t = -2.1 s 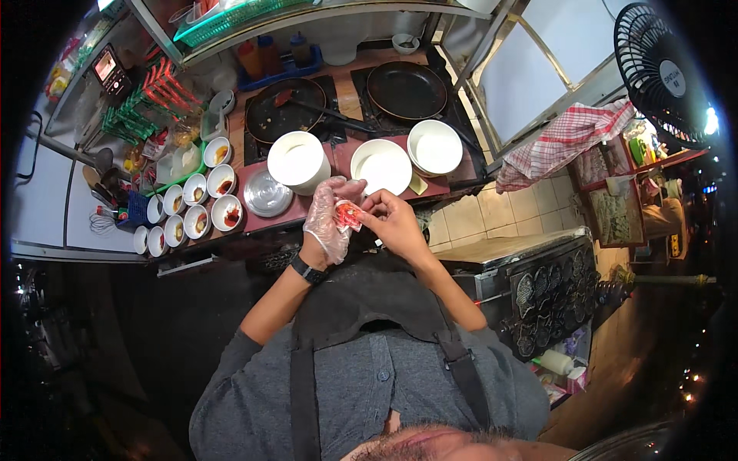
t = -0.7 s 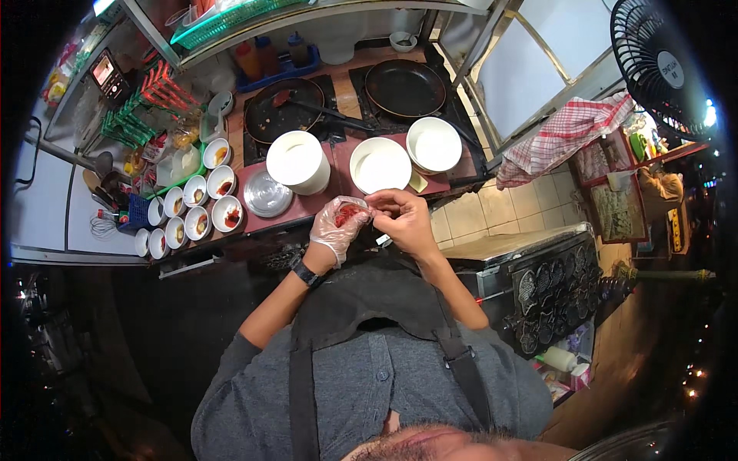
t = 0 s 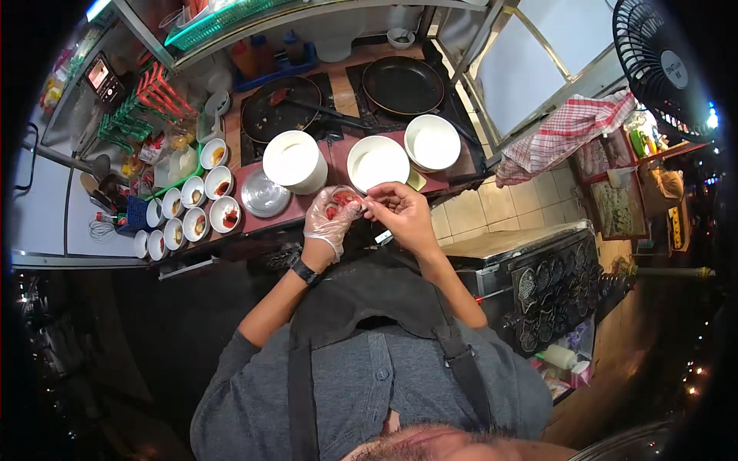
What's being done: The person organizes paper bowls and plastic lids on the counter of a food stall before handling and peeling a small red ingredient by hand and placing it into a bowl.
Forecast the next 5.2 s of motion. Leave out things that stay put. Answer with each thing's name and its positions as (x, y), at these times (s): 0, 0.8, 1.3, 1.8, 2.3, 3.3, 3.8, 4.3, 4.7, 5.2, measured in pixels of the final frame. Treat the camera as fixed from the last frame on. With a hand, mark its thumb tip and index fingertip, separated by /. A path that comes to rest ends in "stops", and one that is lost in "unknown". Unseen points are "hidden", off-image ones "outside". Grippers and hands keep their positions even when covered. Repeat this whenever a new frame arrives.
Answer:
white paper bowl: (378, 164) (378, 164) (378, 164) (378, 164) (378, 156) (370, 202) (388, 182) (436, 136) stops
red logo sticker: (347, 201) (367, 209) (365, 211) (375, 212) (378, 200) (376, 210) (390, 193) hidden hidden hidden
red logo sticker: hidden hidden hidden hidden hidden hidden hidden (347, 218) (351, 200) (354, 213)
yellow sticker backing paper: hidden (383, 202) (400, 190) (416, 181) stops
left hand: (357, 204)/(350, 196) (362, 210)/(362, 214) (362, 209)/(359, 214) (356, 202)/(354, 204) (351, 202)/(351, 206) (350, 221)/(334, 179) (359, 207)/(343, 175) (332, 189)/(345, 168) (355, 197)/(354, 181) (341, 194)/(334, 196)
right hand: (372, 202)/(370, 192) (401, 197)/(399, 189) (395, 209)/(404, 196) (388, 210)/(392, 207) (389, 200)/(395, 196) (387, 208)/(399, 206) (411, 185)/(426, 182) (407, 182)/(414, 175) (368, 204)/(369, 195) (366, 208)/(366, 204)

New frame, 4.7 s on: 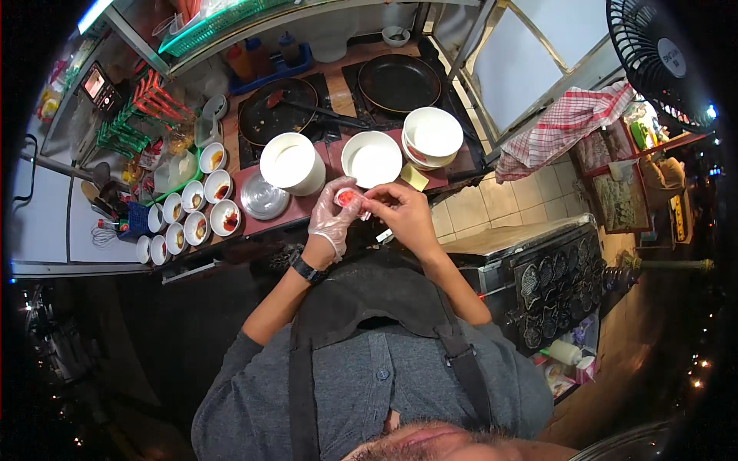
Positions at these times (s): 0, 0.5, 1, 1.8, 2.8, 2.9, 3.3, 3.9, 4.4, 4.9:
yellow sticker backing paper: hidden hidden hidden hidden hidden hidden hidden hidden (373, 208) (408, 175)
left hand: (353, 198)/(352, 181) (339, 195)/(333, 196) (359, 209)/(353, 201) (367, 211)/(359, 209) (359, 206)/(353, 203) (358, 205)/(352, 203) (355, 210)/(346, 207) (354, 211)/(350, 208) (360, 214)/(357, 217) (357, 210)/(356, 216)
right hand: (366, 204)/(367, 195) (365, 208)/(365, 203) (369, 207)/(368, 202) (370, 212)/(368, 203) (367, 207)/(367, 192) (365, 206)/(366, 194) (373, 198)/(374, 191) (365, 209)/(365, 197) (389, 200)/(388, 194) (392, 215)/(398, 192)

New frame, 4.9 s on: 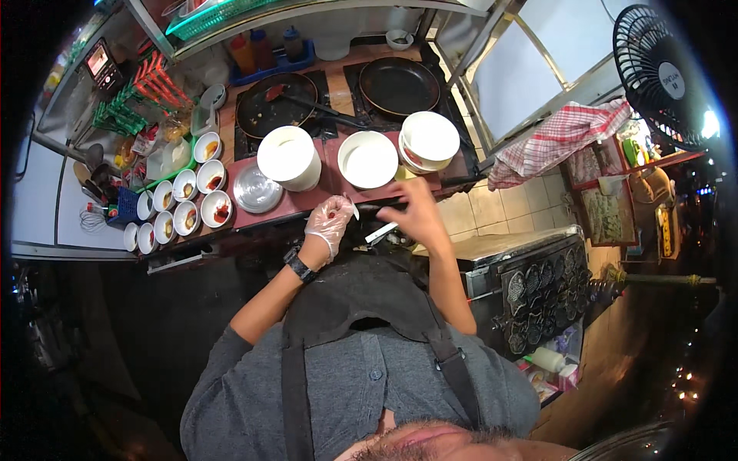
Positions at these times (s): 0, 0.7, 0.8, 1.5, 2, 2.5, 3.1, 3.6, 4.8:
white paper bowl: (368, 159) (359, 200) (362, 203) (362, 202) (371, 200) (437, 139) (446, 111) (116, 195) hidden
short stack of stickered paper bowls: (426, 148) (426, 148) (426, 148) (426, 148) (426, 148) (428, 143) (425, 107) (111, 199) hidden
red logo sticker: (353, 209) (388, 241) (380, 230) (366, 206) (375, 214) hidden hidden hidden hidden
left hand: (351, 208)/(349, 213) (349, 205)/(320, 172) (351, 210)/(325, 173) (360, 208)/(337, 186) (349, 201)/(332, 183) (317, 211)/(310, 203) (268, 224)/(274, 213) (108, 231)/(121, 198) (121, 267)/(128, 251)
right hand: (386, 215)/(393, 193) (392, 224)/(398, 222) (386, 220)/(393, 221) (375, 198)/(385, 203) (397, 199)/(402, 185) (437, 167)/(444, 157) (446, 129)/(449, 110) (117, 203)/(92, 175) unknown

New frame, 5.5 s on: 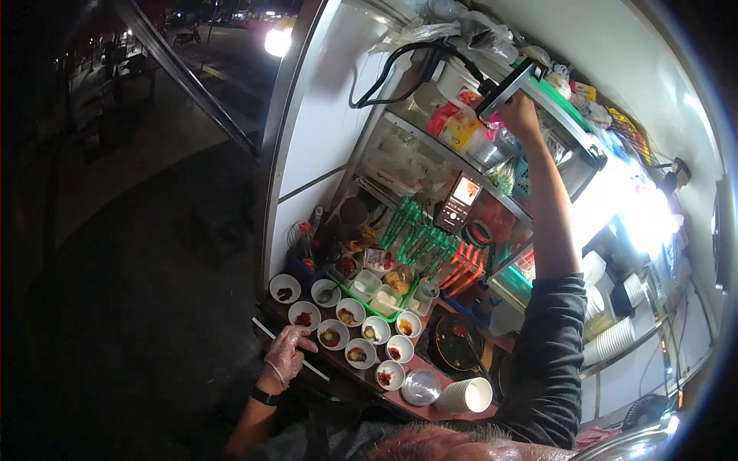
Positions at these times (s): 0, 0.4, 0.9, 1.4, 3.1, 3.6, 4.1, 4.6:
short stack of stickered paper bowls: (464, 83) (455, 82) (449, 81) (447, 83) hidden hidden hidden hidden
stack of clear plastic lids: (421, 387) (421, 387) (421, 387) (421, 387) (421, 387) (421, 387) (418, 393) (440, 393)
left hand: (294, 332)/(307, 333) (298, 339)/(305, 333) (297, 338)/(304, 329) (299, 339)/(305, 330) (367, 356)/(374, 355) (425, 391)/(425, 384) (408, 388)/(406, 382) (377, 369)/(375, 370)
right hand: (496, 101)/(502, 90) (485, 88)/(488, 79) (462, 72)/(467, 65) (465, 69)/(469, 61) (542, 341)/(536, 325) (440, 439)/(440, 429) (408, 417)/(408, 404) (462, 405)/(464, 391)

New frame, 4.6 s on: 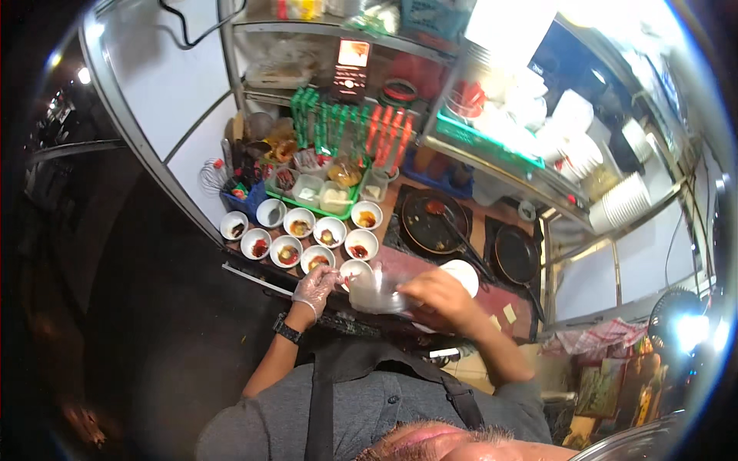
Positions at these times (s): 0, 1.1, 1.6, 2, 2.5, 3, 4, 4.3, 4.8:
stack of clear plastic lids: (381, 292) outside outside outside hidden hidden hidden hidden hidden
red logo sticker: hidden hidden hidden hidden hidden hidden (440, 319) (437, 317) (415, 322)
left hand: (332, 276)/(334, 277) (255, 275)/(261, 279) (256, 277)/(262, 281) (258, 277)/(264, 281) (268, 280)/(272, 281) (336, 276)/(346, 279) (447, 304)/(452, 294) (447, 317)/(443, 305) (416, 306)/(416, 303)
right hand: (414, 303)/(404, 286) outside outside outside outside (430, 338)/(433, 291) (442, 327)/(445, 322) (450, 326)/(452, 320) (437, 314)/(468, 280)

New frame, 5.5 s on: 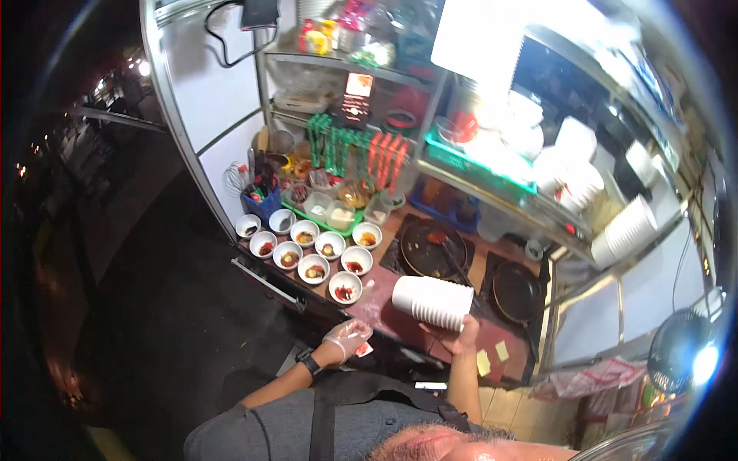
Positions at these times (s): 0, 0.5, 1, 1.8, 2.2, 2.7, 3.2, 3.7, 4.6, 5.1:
tall stack of white paper bowls: (434, 302) (359, 36) (336, 2) (320, 10) outside (314, 2) outside (304, 7) (304, 7) hidden
red logo sticker: (363, 349) (313, 315) (275, 303) (277, 306) (273, 317) (284, 312) (293, 314) (326, 320) (430, 343) (410, 326)
left hand: (370, 334)/(367, 334) (314, 297)/(315, 298) (275, 286)/(277, 288) (278, 290)/(280, 293) (271, 300)/(273, 303) (280, 298)/(282, 301) (287, 299)/(288, 301) (320, 313)/(320, 310) (431, 343)/(428, 339) (413, 324)/(410, 321)
right hand: (461, 311)/(440, 293) (365, 64)/(363, 43) (330, 15)/(334, 8) (332, 17)/(331, 17) outside outside (318, 4)/outside (342, 102)/(331, 95) (435, 352)/(437, 346) (474, 361)/(490, 346)

